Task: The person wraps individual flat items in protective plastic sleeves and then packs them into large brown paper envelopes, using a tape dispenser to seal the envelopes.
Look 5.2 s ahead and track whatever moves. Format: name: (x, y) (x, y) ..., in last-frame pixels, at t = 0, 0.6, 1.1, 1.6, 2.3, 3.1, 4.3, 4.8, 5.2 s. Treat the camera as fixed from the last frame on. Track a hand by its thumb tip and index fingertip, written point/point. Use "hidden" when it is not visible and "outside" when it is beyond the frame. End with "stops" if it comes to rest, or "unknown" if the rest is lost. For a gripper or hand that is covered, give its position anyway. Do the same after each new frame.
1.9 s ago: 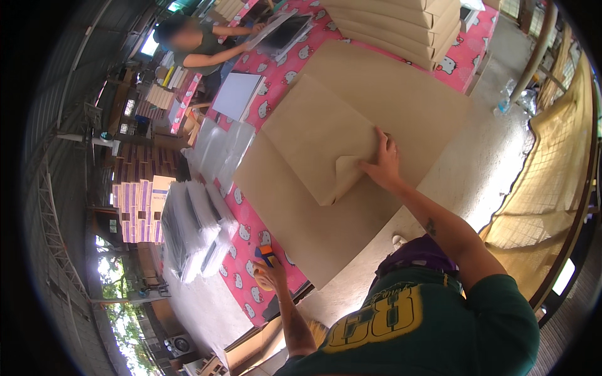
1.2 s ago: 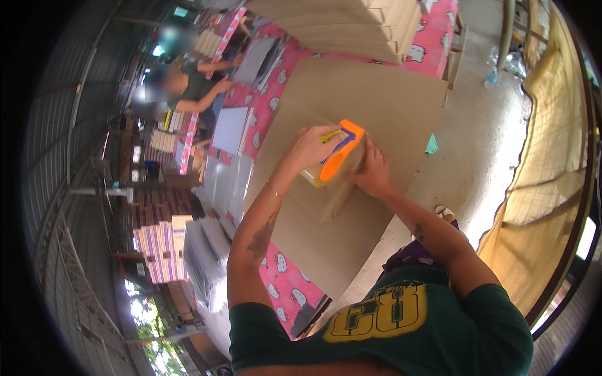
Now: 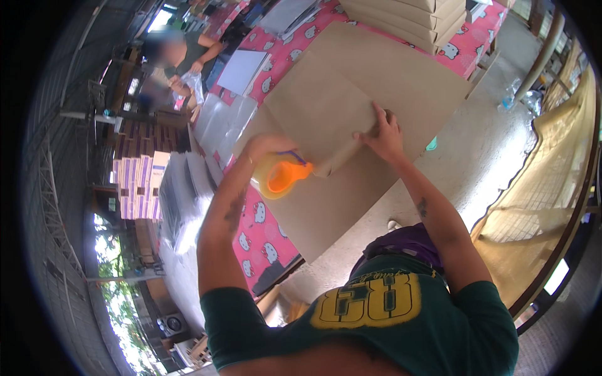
orange and blue tape dispenser: (280, 174) (273, 208) stops
brown paper-wrapped package: (320, 115) (338, 101) (329, 105) (339, 106) (334, 87) (264, 206) (246, 261) stops
bundle of black flat items in plastic sleeves: (179, 202) (179, 202) (179, 202) (179, 202) (179, 202) (179, 202) (179, 202) (179, 202) (170, 211)
left hand: (295, 156)/(290, 158) (316, 172)/(298, 162) (330, 154)/(314, 148) (310, 123)/(302, 124) (284, 156)/(281, 142) (254, 251)/(257, 243) (256, 284)/(249, 292) (223, 281)/(214, 291) (207, 221)/(196, 211)
right hand: (362, 133)/(381, 101) (325, 166)/(320, 143) (358, 118)/(365, 94) (358, 85)/(368, 75) (388, 52)/(374, 53) (261, 155)/(265, 140) (250, 257)/(237, 244) (215, 226)/(212, 218) (211, 180)/(203, 175)

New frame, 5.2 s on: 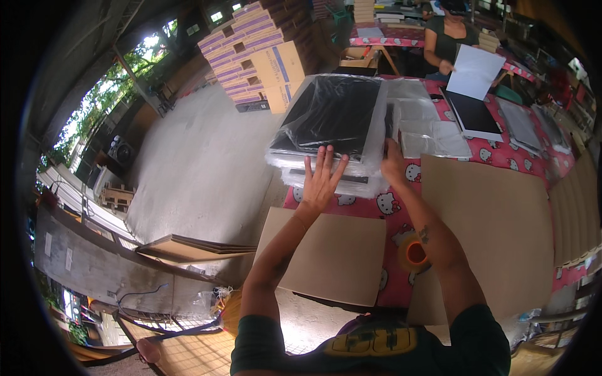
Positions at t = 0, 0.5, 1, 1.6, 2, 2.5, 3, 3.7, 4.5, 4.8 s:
bundle of black flat items in plastic sleeves: (329, 120) (330, 118) (327, 174) (283, 221) (468, 220) (511, 257) (514, 256) (521, 260) (527, 256) (526, 266)
left hand: (331, 176)/(343, 156) (330, 167)/(339, 148) (334, 255)/(333, 230) outside/(184, 330) (391, 319)/(341, 281) (463, 265)/(457, 242) (475, 271)/(464, 244) (474, 277)/(472, 276) (540, 276)/(542, 262) (582, 228)/(589, 191)
right hand: (383, 152)/(385, 138) (373, 161)/(378, 142) (414, 159)/(409, 152) (466, 127)/(445, 122) (588, 191)/(583, 181) (568, 252)/(570, 243) (541, 274)/(553, 237) stops

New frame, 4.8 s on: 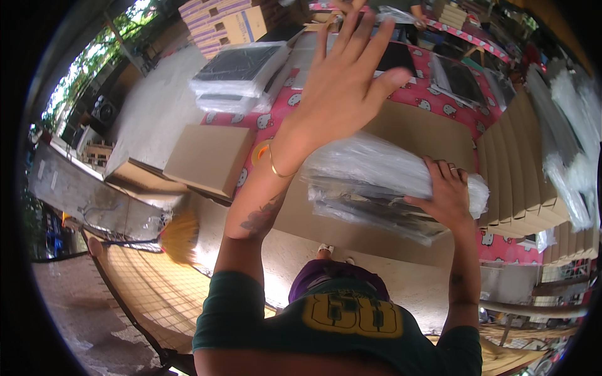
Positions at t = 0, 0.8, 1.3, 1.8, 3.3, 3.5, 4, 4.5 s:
bundle of black flat items in plastic sleeves: (388, 186) (401, 188) (416, 191) (413, 190) (405, 166) (403, 160) (405, 163) (395, 151)
left hand: (400, 96)/(388, 42) (393, 92)/(380, 51) (389, 198)/(403, 149) (387, 197)/(400, 154) (362, 191)/(360, 173) (358, 188)/(359, 172) (358, 195)/(354, 183) (358, 150)/(349, 175)
right hand: (408, 200)/(428, 158) (404, 199)/(427, 163) (408, 203)/(428, 158) (432, 182)/(452, 144) (411, 162)/(426, 93) (435, 169)/(463, 94) (423, 211)/(430, 198) (427, 160)/(423, 175)

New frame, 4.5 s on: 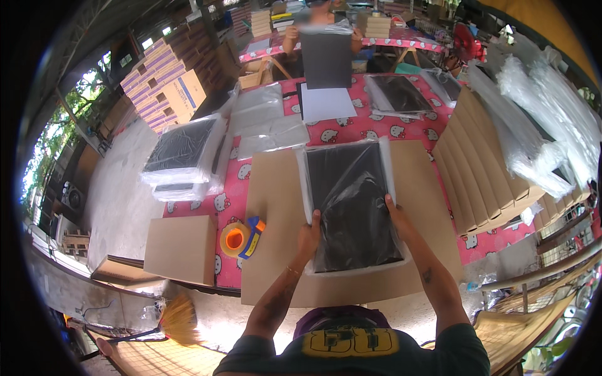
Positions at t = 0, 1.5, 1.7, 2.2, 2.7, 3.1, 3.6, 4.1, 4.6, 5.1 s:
orange and blue tape dispenser: (241, 239) (241, 239) (233, 237) (223, 215) (226, 211) stops
bundle of black flat items in plastic sleeves: (352, 205) (343, 214) (343, 214) (343, 214) (343, 214) (343, 214) (343, 214) hidden hidden hidden
large brown paper sheet: (350, 221) (350, 221) (339, 228) (344, 224) (342, 221) (321, 230) (323, 229) (346, 218) (341, 222) (349, 226)
left hand: (316, 212)/(316, 235) (270, 227)/(254, 221) (249, 245)/(232, 229) (234, 213)/(224, 202) (248, 248)/(234, 244) (246, 245)/(236, 242) (250, 235)/(247, 232) (337, 223)/(332, 221) (310, 192)/(310, 186) (330, 190)/(325, 182)
right hand: (387, 198)/(388, 209) (419, 204)/(431, 198) (430, 214)/(443, 206) (444, 205)/(448, 199) (438, 193)/(426, 194) (380, 215)/(379, 196) (362, 225)/(365, 203) (375, 212)/(378, 199) (385, 208)/(387, 210) (384, 226)/(395, 222)

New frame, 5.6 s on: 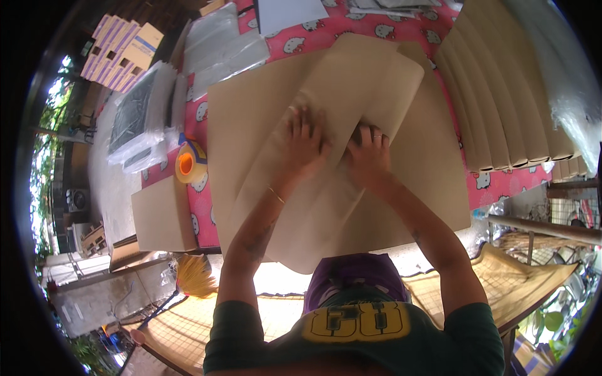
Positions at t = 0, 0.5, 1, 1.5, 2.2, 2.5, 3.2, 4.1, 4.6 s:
left hand: (328, 140)/(318, 110) (326, 139)/(319, 138) (334, 150)/(330, 146) (348, 176)/(325, 153) (290, 122)/(286, 123) (313, 82)/(308, 89) (297, 107)/(295, 89) (332, 145)/(328, 114) (332, 148)/(325, 134)
right hand: (349, 154)/(346, 137) (334, 166)/(337, 130) (335, 167)/(340, 133) (348, 149)/(348, 140) (360, 156)/(356, 146) (356, 158)/(350, 147) (370, 153)/(376, 137) (345, 154)/(352, 132) (338, 154)/(343, 123)

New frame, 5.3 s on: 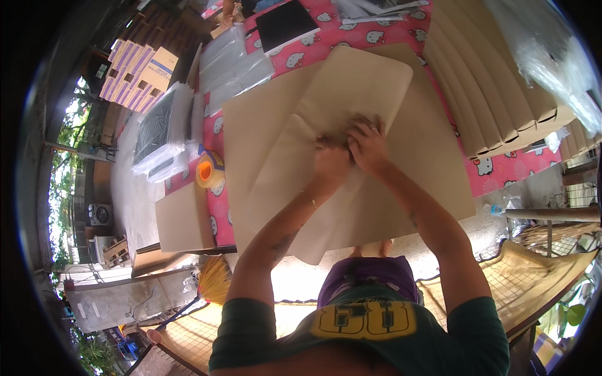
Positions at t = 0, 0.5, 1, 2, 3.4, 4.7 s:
orange and blue tape dispenser: (209, 169) (209, 169) (211, 132) (331, 146) (343, 131) (289, 206)
left hand: (343, 150)/(331, 134) (275, 233)/(257, 223) (217, 137)/(206, 122) (325, 143)/(323, 126) (361, 109)/(348, 114) (324, 210)/(314, 202)
right hand: (348, 137)/(349, 124) (350, 137)/(353, 131) (353, 138)/(355, 131) (347, 112)/(343, 119) (366, 106)/(359, 99) (316, 193)/(307, 155)

